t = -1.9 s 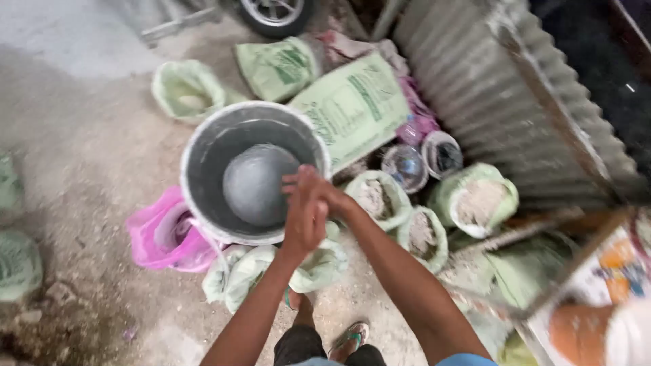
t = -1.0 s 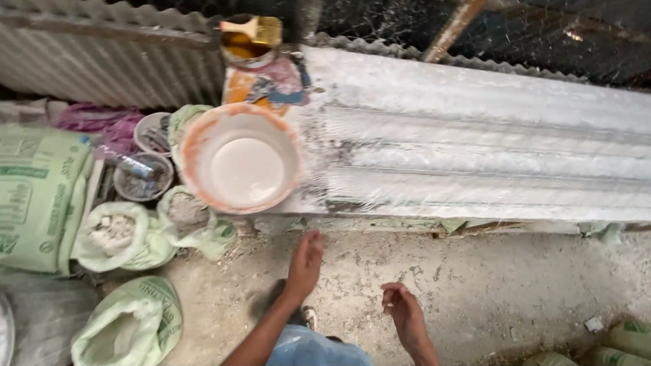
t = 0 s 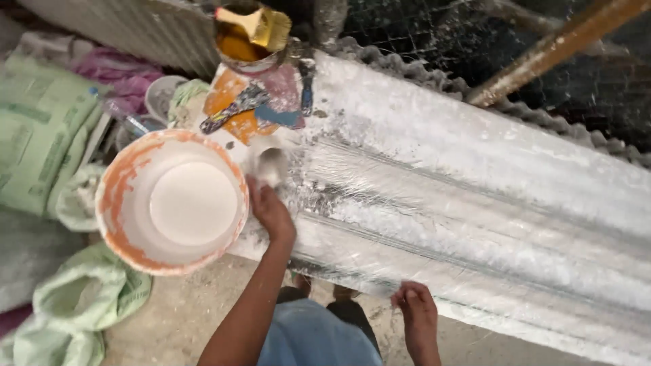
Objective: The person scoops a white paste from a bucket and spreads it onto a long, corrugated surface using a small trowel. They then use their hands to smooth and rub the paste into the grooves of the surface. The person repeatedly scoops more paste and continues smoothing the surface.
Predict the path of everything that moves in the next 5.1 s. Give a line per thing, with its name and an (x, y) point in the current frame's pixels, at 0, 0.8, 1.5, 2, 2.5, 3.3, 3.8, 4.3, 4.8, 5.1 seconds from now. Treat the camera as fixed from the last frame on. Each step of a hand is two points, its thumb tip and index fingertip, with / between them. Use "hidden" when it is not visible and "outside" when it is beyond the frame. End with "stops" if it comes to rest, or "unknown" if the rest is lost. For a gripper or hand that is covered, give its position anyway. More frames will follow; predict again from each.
small white plastic scoop: (270, 168) (176, 187) (201, 195) (258, 163) (321, 154) (392, 173) (573, 227) outside outside outside
left hand: (261, 183)/(254, 175) (196, 200)/(177, 173) (180, 211)/(184, 191) (242, 169)/(240, 156) (309, 151)/(303, 142) (387, 174)/(384, 156) (571, 230)/(577, 213) outside outside outside
right hand: (411, 289)/(404, 283) (367, 255)/(359, 253) (373, 257)/(366, 253) (402, 260)/(394, 254) (443, 294)/(438, 286) (519, 335)/(511, 326) outside outside outside outside

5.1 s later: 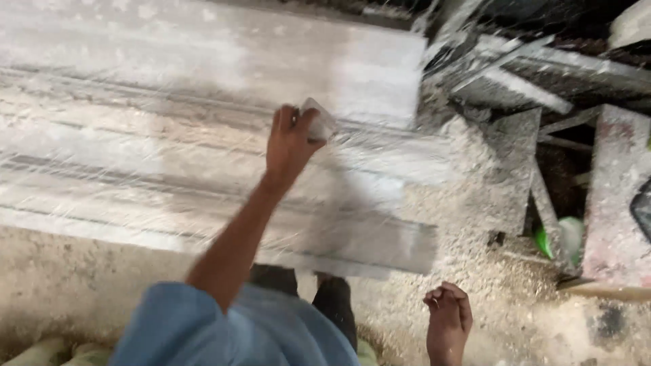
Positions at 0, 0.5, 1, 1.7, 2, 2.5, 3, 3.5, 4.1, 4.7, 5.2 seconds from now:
small white plastic scoop: (316, 121) (433, 151) (401, 146) (5, 238) outside outside outside outside outside outside outside
left hand: (319, 143)/(314, 116) (426, 165)/(430, 138) (404, 159)/(398, 132) outside outside outside outside outside outside outside outside
right hand: (448, 293)/(441, 287) (483, 283)/(478, 279) (471, 257)/(464, 253) (192, 202)/(189, 199) outside outside outside outside outside outside outside

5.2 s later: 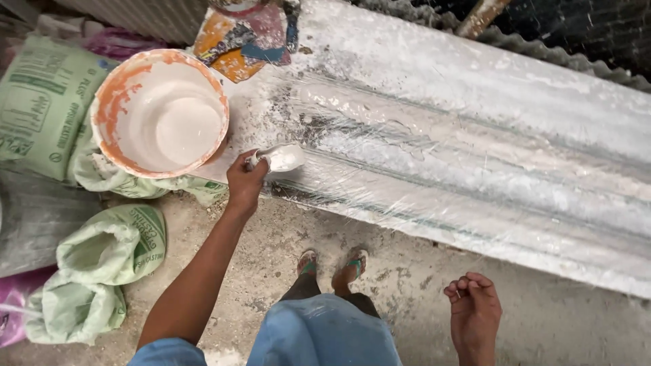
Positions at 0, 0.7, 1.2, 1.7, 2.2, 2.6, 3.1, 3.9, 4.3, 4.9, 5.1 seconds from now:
small white plastic scoop: (279, 159) (317, 168) (470, 204) outside outside outside outside outside outside (631, 254) (549, 230)
left hand: (265, 159)/(259, 150) (312, 167)/(307, 153) (471, 212)/(471, 193) outside outside outside outside outside outside outside (574, 241)/(562, 226)
right hand: (471, 281)/(470, 277) (504, 330)/(503, 326) outside outside outside outside outside outside outside outside outside/(642, 238)

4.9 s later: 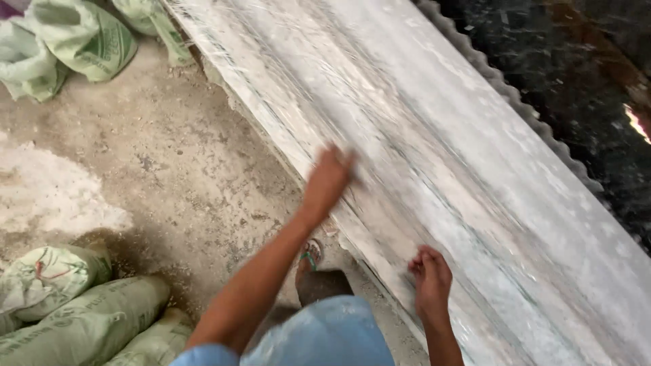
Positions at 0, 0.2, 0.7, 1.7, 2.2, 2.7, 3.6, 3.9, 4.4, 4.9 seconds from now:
small white plastic scoop: (352, 168) (288, 80) outside outside stops
left hand: (357, 188)/(355, 162) (303, 110)/(296, 82) outside outside (216, 34)/(210, 29) (338, 198)/(323, 182) outside outside outside outside
right hand: (424, 257)/(417, 250) (391, 180)/(383, 177) (318, 29)/(318, 21) outside (321, 42)/(322, 19) (443, 182)/(441, 154) outside outside outside outside

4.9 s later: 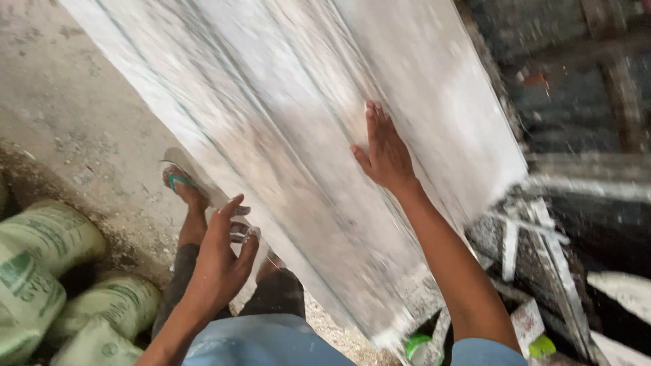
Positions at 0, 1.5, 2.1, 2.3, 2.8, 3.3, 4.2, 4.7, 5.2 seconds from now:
left hand: (253, 232)/(241, 196) outside outside outside outside unknown
right hand: (352, 146)/(368, 111) outside unknown

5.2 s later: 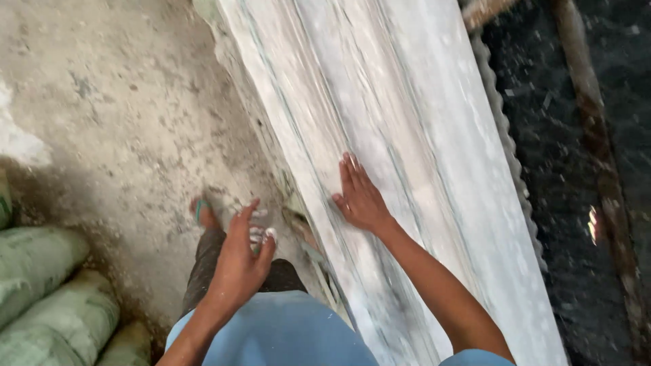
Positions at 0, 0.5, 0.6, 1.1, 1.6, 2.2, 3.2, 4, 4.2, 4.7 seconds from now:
left hand: (269, 232)/(255, 198) outside outside outside outside outside outside (219, 241)/(204, 212) (171, 145)/(162, 120) outside
right hand: (333, 195)/(341, 162) (400, 365)/(406, 334) outside outside outside outside outside (290, 120)/(308, 89) (254, 38)/(273, 2) outside

